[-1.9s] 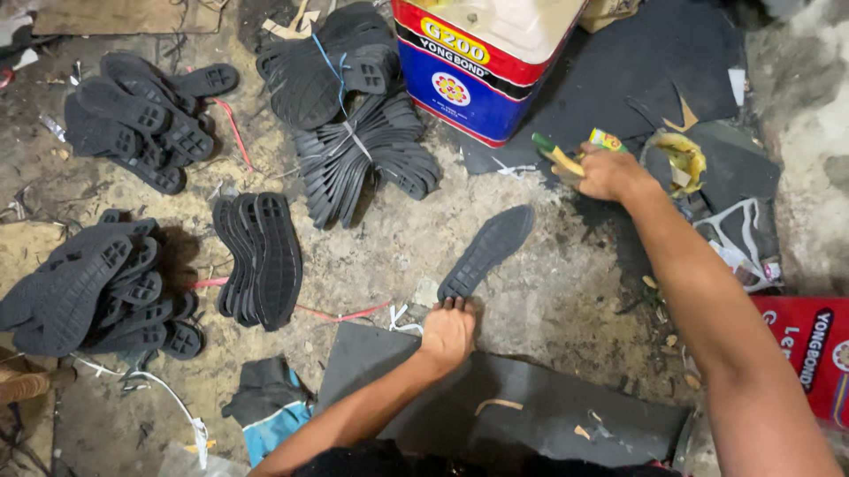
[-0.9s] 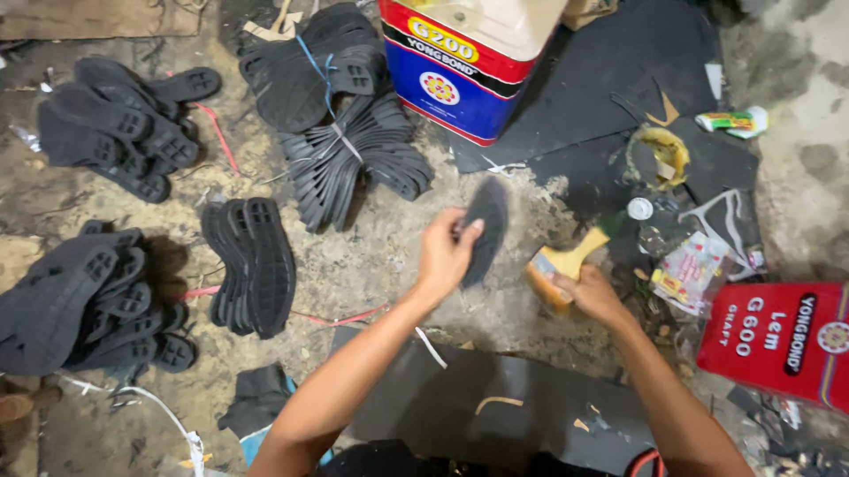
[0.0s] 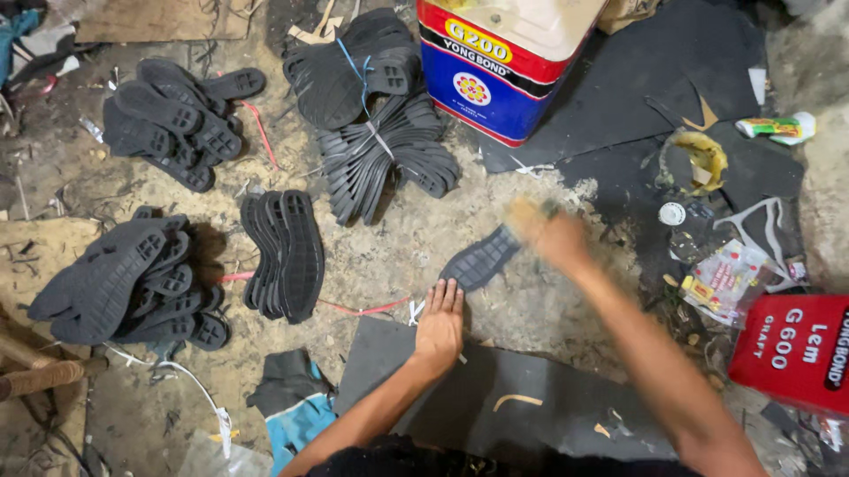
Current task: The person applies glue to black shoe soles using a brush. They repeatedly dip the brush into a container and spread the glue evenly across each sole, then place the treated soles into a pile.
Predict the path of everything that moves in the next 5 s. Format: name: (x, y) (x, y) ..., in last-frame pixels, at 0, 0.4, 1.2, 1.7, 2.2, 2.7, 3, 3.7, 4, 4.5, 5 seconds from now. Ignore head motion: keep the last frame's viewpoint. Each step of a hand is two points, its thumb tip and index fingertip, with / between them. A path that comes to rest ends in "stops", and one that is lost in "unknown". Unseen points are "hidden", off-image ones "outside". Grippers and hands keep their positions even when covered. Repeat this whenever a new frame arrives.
wide paintbrush with green-tipped wooden handle: (531, 219) (494, 249) (620, 232) (636, 223) (648, 223) (626, 228) (503, 279) (538, 209) (589, 203) (611, 237) (571, 205)
black shoe sole: (488, 254) (490, 251) (446, 222) (494, 272) (141, 287) (480, 260) (462, 279) (476, 278) (483, 283) (503, 257) (510, 251)
left hand: (456, 317)/(457, 285) (457, 319)/(458, 288) (419, 232)/(421, 236) (465, 325)/(492, 295) (314, 287)/(262, 306) (460, 297)/(460, 280) (451, 306)/(454, 298) (444, 311)/(448, 305) (470, 306)/(470, 284) (474, 305)/(470, 276) (472, 329)/(477, 297)
right hand: (525, 219)/(536, 226) (490, 250)/(485, 234) (588, 225)/(587, 228) (603, 215)/(603, 211) (611, 212)/(615, 206) (585, 224)/(589, 221) (477, 282)/(487, 260) (518, 217)/(523, 201) (555, 204)/(559, 194) (580, 220)/(583, 223) (545, 223)/(556, 228)

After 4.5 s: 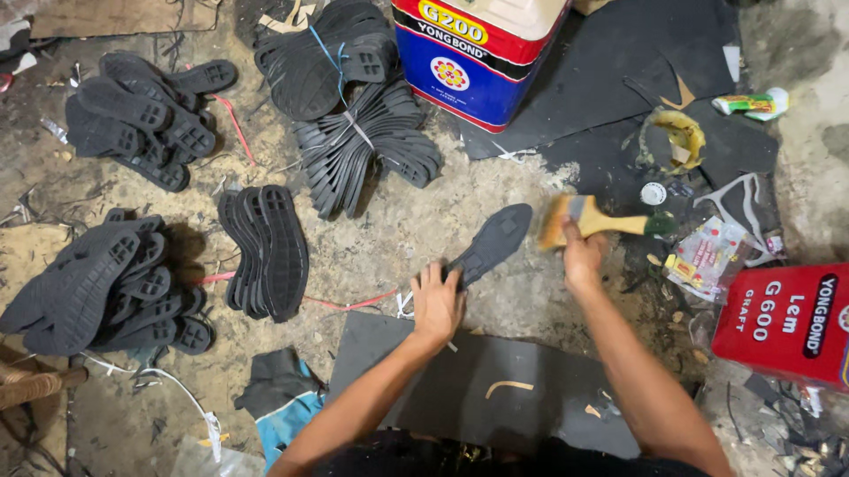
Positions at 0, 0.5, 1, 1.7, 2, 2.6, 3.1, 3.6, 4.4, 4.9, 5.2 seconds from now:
wide paintbrush with green-tipped wooden handle: (596, 221) (556, 192) (563, 182) (491, 271) (534, 213) (548, 183) (544, 192) (535, 215) (511, 215) (540, 218) (542, 217)
black shoe sole: (491, 246) (498, 240) (500, 239) (503, 237) (494, 244) (498, 239) (497, 241) (498, 240) (469, 255) (364, 181) (124, 105)
left hand: (464, 295)/(459, 267) (463, 320)/(466, 288) (463, 321)/(470, 286) (465, 321)/(468, 287) (462, 320)/(468, 286) (459, 322)/(464, 287) (450, 330)/(457, 293) (467, 299)/(463, 289) (448, 297)/(447, 277) (343, 207)/(341, 182) (190, 123)/(124, 110)
right hand: (565, 206)/(568, 208) (530, 210)/(541, 215) (524, 206)/(536, 204) (495, 265)/(495, 253) (513, 224)/(520, 222) (531, 189)/(550, 192) (523, 199)/(532, 200) (533, 217)/(546, 210) (499, 220)/(517, 227) (523, 227)/(537, 234) (525, 224)/(538, 230)

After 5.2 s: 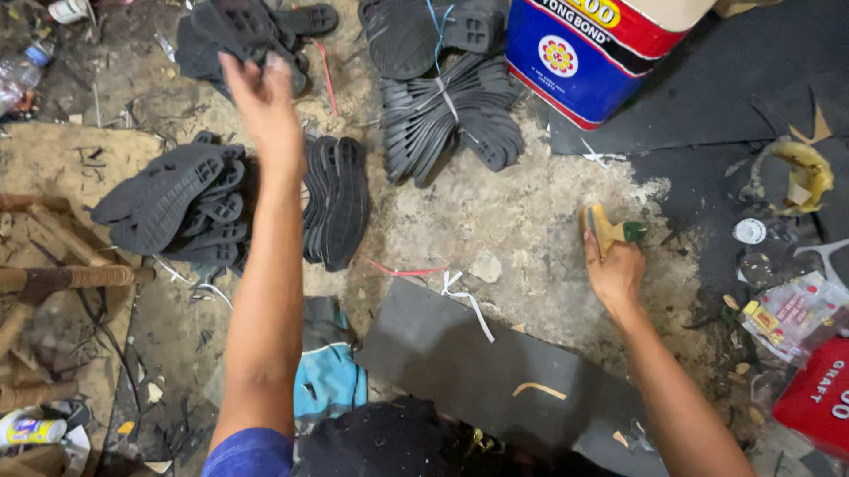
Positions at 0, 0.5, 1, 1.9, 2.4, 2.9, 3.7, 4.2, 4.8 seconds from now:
wide paintbrush with green-tipped wooden handle: (606, 231) (602, 237) (675, 253) (595, 199) (622, 187) (658, 189) (657, 260) (588, 238) (595, 229)
black shoe sole: (348, 203) (350, 214) (559, 226) (542, 242) (548, 238) (554, 233) (567, 237) (546, 252) (546, 253)
left hand: (285, 62)/(230, 38) (392, 164)/(386, 146) (524, 269)/(520, 241) (498, 323)/(507, 295) (497, 323)/(505, 297) (514, 292)/(512, 280) (526, 281)/(525, 251) (489, 331)/(501, 297) (494, 335)/(502, 302)
right hand: (587, 233)/(598, 243) (584, 238)/(597, 248) (652, 232)/(655, 230) (575, 213)/(579, 195) (586, 207)/(599, 216) (637, 188)/(648, 179) (628, 258)/(642, 258) (579, 242)/(587, 227) (577, 235)/(573, 218)

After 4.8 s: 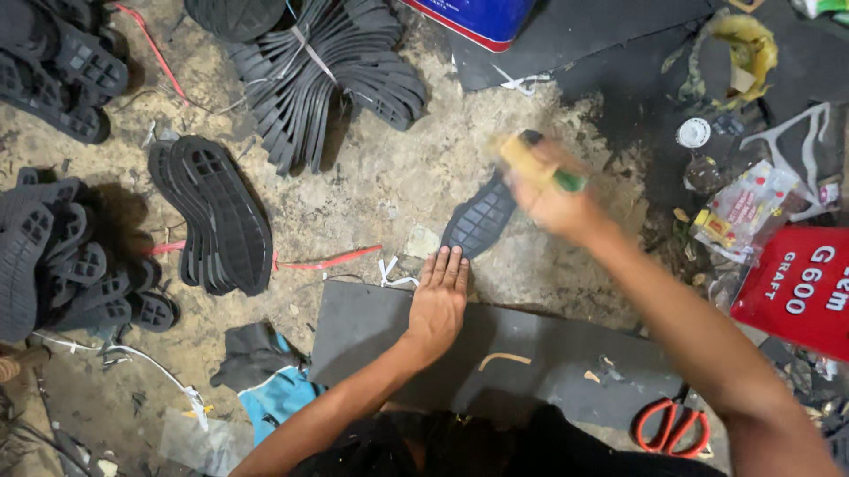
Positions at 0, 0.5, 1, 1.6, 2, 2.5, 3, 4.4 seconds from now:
wide paintbrush with green-tipped wooden handle: (535, 166) (607, 162) (650, 180) (658, 172) (653, 164) (544, 206) (558, 151) (530, 98)
black shoe sole: (490, 204) (500, 191) (193, 103) (375, 123) (457, 183) (461, 217) (497, 214) (484, 183)
left hand: (460, 294)/(461, 258) (465, 257)/(452, 217) (240, 210)/(228, 195) (336, 179)/(328, 150) (421, 258)/(441, 221) (434, 249)/(440, 239) (496, 286)/(476, 222) (453, 285)/(455, 244)
right hand: (517, 177)/(510, 158) (571, 151)/(585, 138) (606, 166)/(613, 157) (612, 160)/(620, 148) (605, 155)/(613, 141) (509, 211)/(517, 187) (524, 165)/(536, 149) (514, 128)/(520, 111)

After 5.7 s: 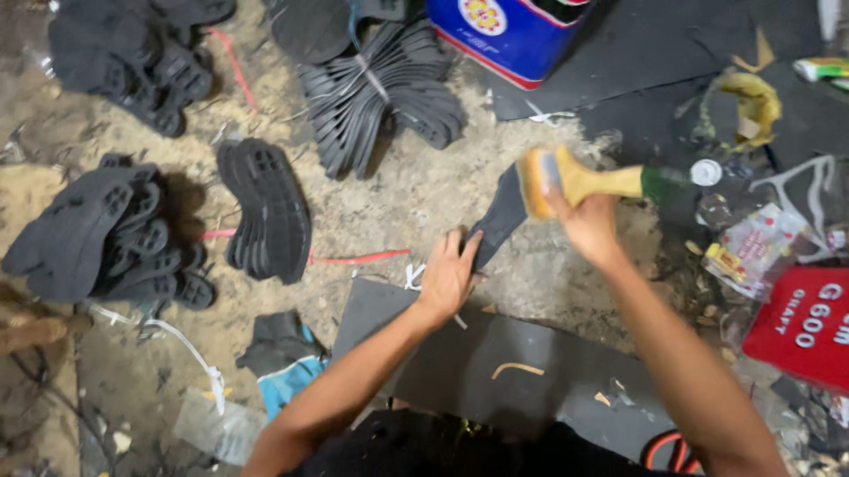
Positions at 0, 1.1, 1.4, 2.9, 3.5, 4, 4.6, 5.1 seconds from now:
wide paintbrush with green-tipped wooden handle: (584, 182) (600, 230) (583, 232) (536, 201) (534, 213) (624, 215) (617, 230) (623, 231)
black shoe sole: (283, 209) (286, 215) (283, 223) (516, 228) (516, 227) (526, 219) (486, 242) (510, 208)
left hand: (481, 277)/(478, 238) (296, 159)/(284, 137) (301, 189)/(282, 153) (482, 318)/(490, 283) (484, 314)/(492, 282) (538, 226)/(527, 188) (475, 249)/(458, 241) (492, 273)/(497, 267)
right hand: (553, 182)/(565, 167) (563, 232)/(568, 225) (556, 241)/(568, 237) (526, 197)/(533, 188) (532, 226)/(528, 211) (593, 205)/(609, 197) (580, 216)/(589, 208) (589, 212)/(602, 202)

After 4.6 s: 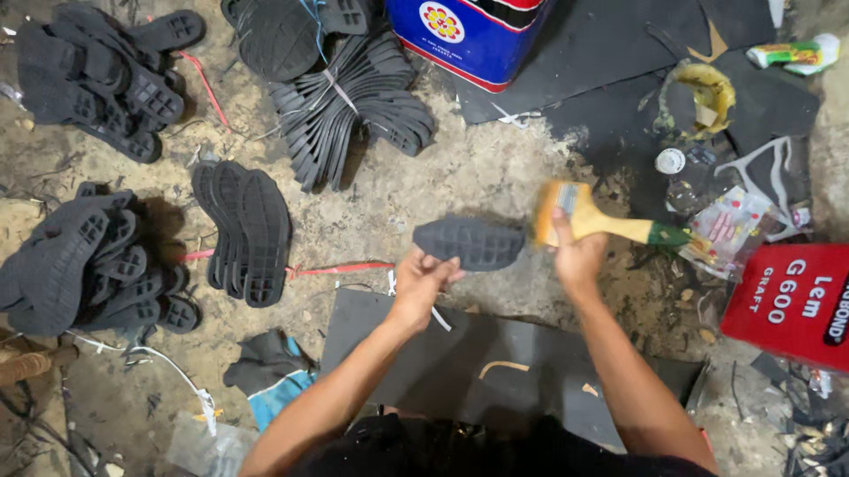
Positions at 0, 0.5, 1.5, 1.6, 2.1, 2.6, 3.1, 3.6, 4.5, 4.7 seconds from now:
wide paintbrush with green-tipped wooden handle: (596, 223) (601, 223) (547, 144) (482, 223) (595, 143) (643, 219) (666, 205) (566, 219) (625, 153) (510, 238)
black shoe sole: (471, 244) (491, 209) (489, 216) (493, 208) (495, 207) (452, 199) (485, 220) (483, 237) (505, 196) (493, 210)
left hand: (459, 251)/(441, 245) (478, 274)/(483, 267) (458, 298)/(458, 274) (459, 296)/(458, 273) (464, 278)/(461, 261) (424, 186)/(421, 178) (463, 265)/(481, 242) (469, 280)/(447, 218) (486, 268)/(480, 227) (469, 300)/(461, 266)
right hand: (559, 211)/(567, 203) (567, 207)/(579, 196) (506, 185)/(509, 164) (480, 229)/(481, 206) (566, 153)/(576, 149) (608, 206)/(620, 199) (632, 191)/(649, 177) (541, 222)/(547, 208) (577, 147)/(588, 140) (506, 221)/(514, 200)

